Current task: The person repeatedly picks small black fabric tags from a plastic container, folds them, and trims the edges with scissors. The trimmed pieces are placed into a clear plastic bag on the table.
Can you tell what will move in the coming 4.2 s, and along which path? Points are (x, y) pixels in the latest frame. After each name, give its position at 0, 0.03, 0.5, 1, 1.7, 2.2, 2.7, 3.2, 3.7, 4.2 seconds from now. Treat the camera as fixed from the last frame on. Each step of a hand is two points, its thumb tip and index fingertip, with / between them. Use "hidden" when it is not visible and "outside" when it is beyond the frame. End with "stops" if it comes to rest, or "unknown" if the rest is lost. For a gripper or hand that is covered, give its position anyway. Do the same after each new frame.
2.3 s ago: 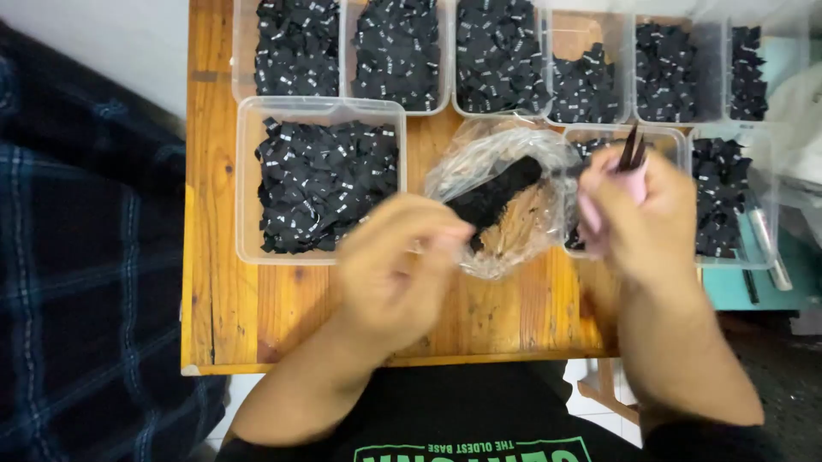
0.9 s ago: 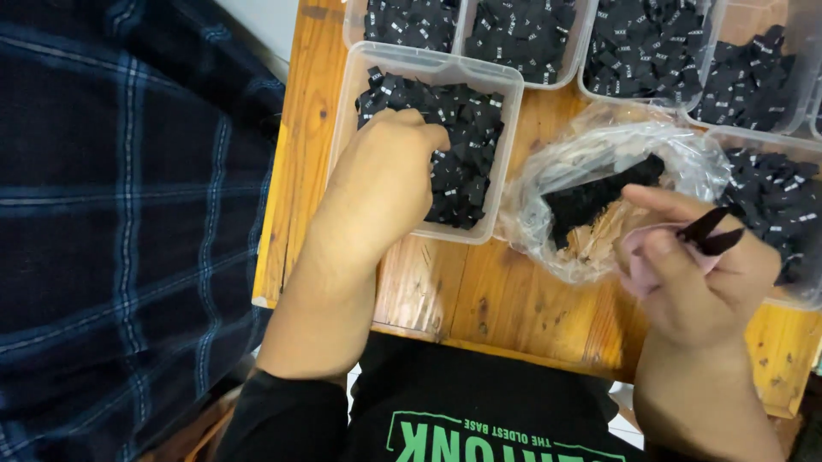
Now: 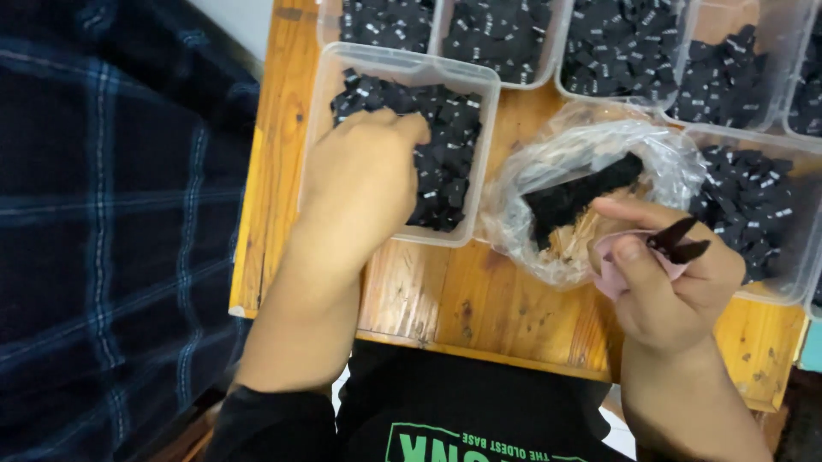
thread snips with pink grip: (650, 252) (651, 251) (625, 238) (667, 230) (650, 230) (650, 243) (596, 246) (583, 244) stops
small black fabric tag: hidden hidden (599, 228) (607, 215) (588, 220) (596, 225) (587, 218) (584, 220) stops
left hand: (384, 161)/(421, 138) (389, 157)/(421, 137) (572, 226)/(597, 233) (595, 216)/(608, 210) (583, 225)/(601, 174) (593, 228)/(601, 213) (574, 217)/(585, 212) (575, 219)/(576, 223) (577, 224)/(579, 227) (579, 223)/(583, 228)
right hand: (624, 244)/(608, 200) (624, 242)/(610, 199) (602, 233)/(566, 214) (623, 219)/(605, 214) (595, 218)/(596, 216) (605, 224)/(603, 224) (606, 255)/(574, 244) (587, 253)/(566, 237) (587, 252)/(571, 247) (586, 253)/(570, 253)

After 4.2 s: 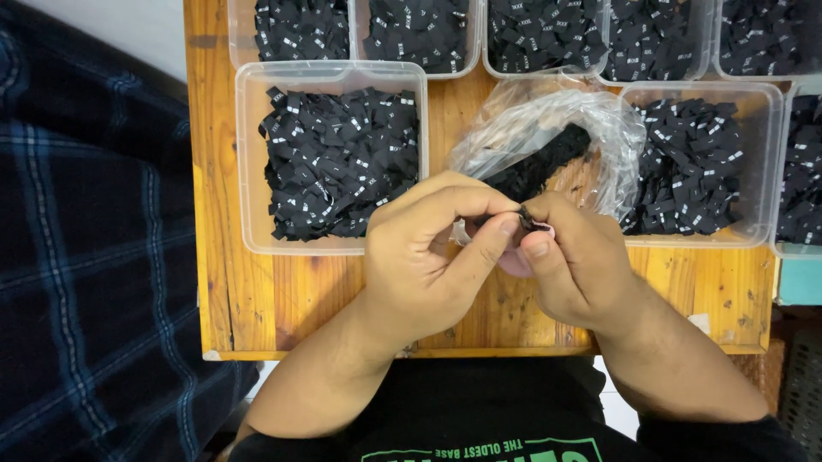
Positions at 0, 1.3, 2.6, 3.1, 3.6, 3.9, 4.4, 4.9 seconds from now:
thread snips with pink grip: (534, 230) (531, 231) (525, 234) (525, 232) (526, 232) (619, 226) (630, 225) (639, 224)
small black fabric tag: (519, 212) (515, 214) (510, 224) (510, 223) (512, 225) (493, 205) (492, 191) (502, 197)
left hand: (508, 213)/(516, 216) (509, 217)/(513, 220) (504, 226)/(509, 236) (505, 226)/(510, 240) (506, 228)/(512, 238) (485, 211)/(493, 194) (485, 208)/(486, 171) (492, 212)/(495, 193)
right hand: (534, 238)/(524, 239) (530, 239)/(518, 237) (523, 243)/(514, 240) (522, 240)/(513, 240) (526, 236)/(513, 245) (635, 192)/(591, 222) (748, 459)/outside (737, 451)/outside

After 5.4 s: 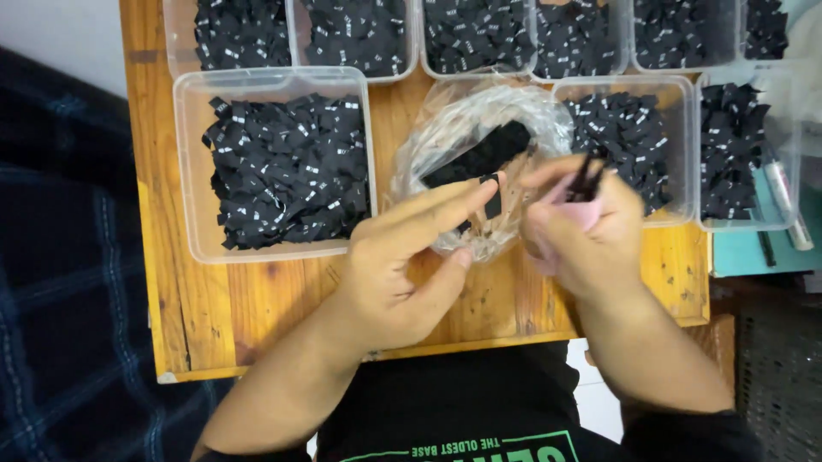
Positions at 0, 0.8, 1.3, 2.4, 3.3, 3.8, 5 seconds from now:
thread snips with pink grip: (574, 203) (546, 220) (547, 220) (546, 224) (503, 243) stops
small black fabric tag: (492, 196) (496, 227) (499, 225) (484, 220) stops
left hand: (465, 245)/(487, 187) (487, 226)/(495, 217) (491, 233)/(490, 219) (484, 226)/(487, 220) (477, 233)/(478, 230) stops
right hand: (531, 211)/(527, 191) (503, 231)/(507, 229) (504, 227)/(510, 226) (517, 223)/(508, 219) (506, 257)/(484, 235) (504, 256)/(481, 238) (509, 248)/(485, 240)

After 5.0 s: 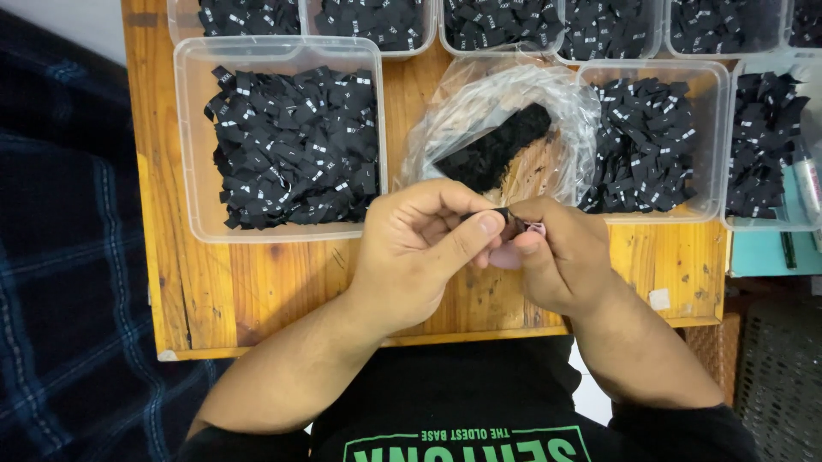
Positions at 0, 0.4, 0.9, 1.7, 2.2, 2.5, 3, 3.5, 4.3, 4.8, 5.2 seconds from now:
thread snips with pink grip: (523, 231) (519, 226) (520, 227) (523, 227) (524, 226) (523, 226) (518, 222) (551, 215) (534, 224) (531, 217) (530, 215)
small black fabric tag: (500, 213) (498, 207) (506, 210) (513, 215) (513, 216) (512, 216) (508, 211) (492, 200) (484, 200) (480, 198) (473, 197)
left hand: (498, 221)/(498, 224) (494, 217)/(497, 204) (496, 217)/(500, 207) (506, 223)/(511, 216) (509, 224)/(512, 218) (508, 226)/(511, 216) (503, 217)/(505, 214) (488, 204)/(504, 195) (487, 211)/(499, 192) (481, 206)/(501, 193) (473, 202)/(506, 168)
right hand: (528, 239)/(500, 229) (522, 234)/(501, 218) (525, 234)/(506, 223) (521, 237)/(505, 225) (522, 238)/(504, 226) (521, 235)/(504, 226) (519, 225)/(506, 239) (572, 204)/(523, 205) (514, 249)/(505, 214) (541, 232)/(505, 204) (541, 216)/(514, 221)

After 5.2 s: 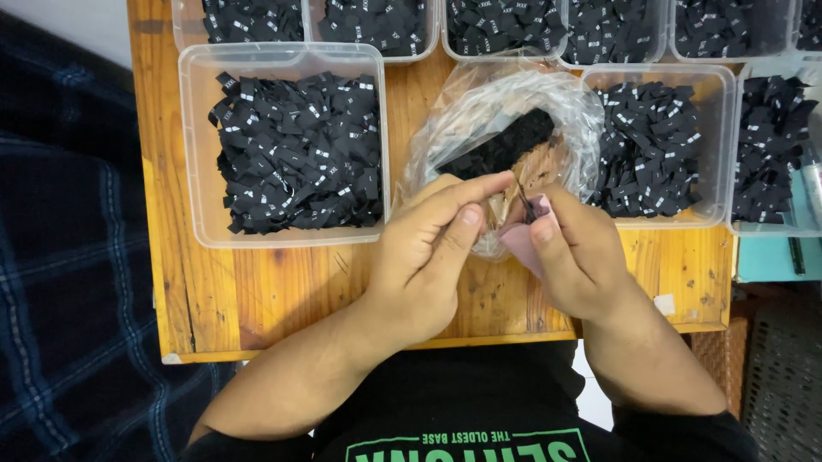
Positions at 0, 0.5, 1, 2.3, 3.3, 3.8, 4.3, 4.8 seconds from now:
thread snips with pink grip: (532, 221) (543, 218) (526, 228) (566, 217) (512, 228) stops
small black fabric tag: (474, 204) (466, 203) (459, 202) (510, 217) (489, 203) (491, 207) (494, 210) (496, 213)
left hand: (474, 209)/(508, 175) (478, 213)/(512, 185) (468, 209)/(500, 196) (515, 228)/(516, 206) (484, 213)/(491, 201) (488, 222)/(491, 204) stops
right hand: (542, 223)/(516, 227) (554, 219)/(519, 221) (531, 233)/(514, 229) (522, 216)/(518, 216) (517, 236)/(502, 232) (517, 237)/(497, 229) (518, 236)/(498, 237) (518, 237)/(503, 240)

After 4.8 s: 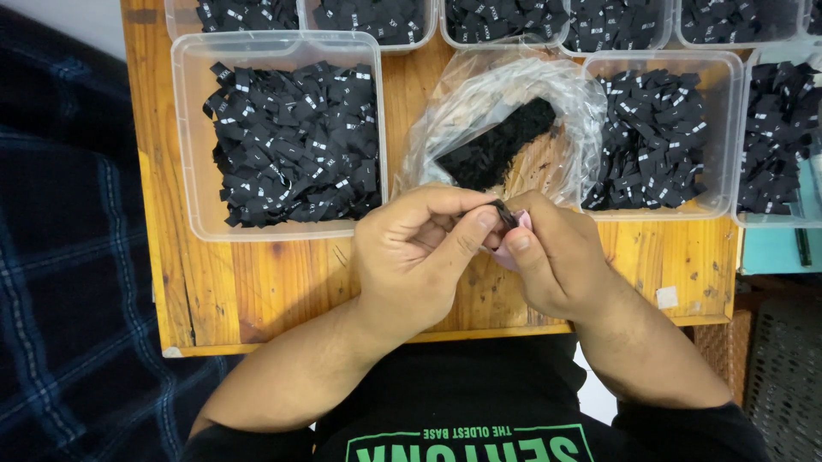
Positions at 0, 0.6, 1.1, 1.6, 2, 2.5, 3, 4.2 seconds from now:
thread snips with pink grip: (514, 225) (514, 222) (514, 222) (517, 222) (526, 221) (535, 222) (547, 220) (572, 227)
small black fabric tag: (495, 205) (497, 205) (495, 204) (499, 208) (491, 203) (464, 221) (468, 221) hidden
left hand: (491, 218)/(491, 202) (491, 218)/(492, 205) (490, 216)/(494, 200) (496, 216)/(498, 203) (488, 213)/(495, 194) (452, 207)/(497, 180) (448, 215)/(495, 179) outside
right hand: (517, 230)/(502, 233) (518, 226)/(503, 235) (523, 229)/(505, 232) (521, 227)/(503, 234) (532, 223)/(516, 239) (544, 224)/(524, 236) (559, 217)/(535, 235) (589, 230)/(553, 230)

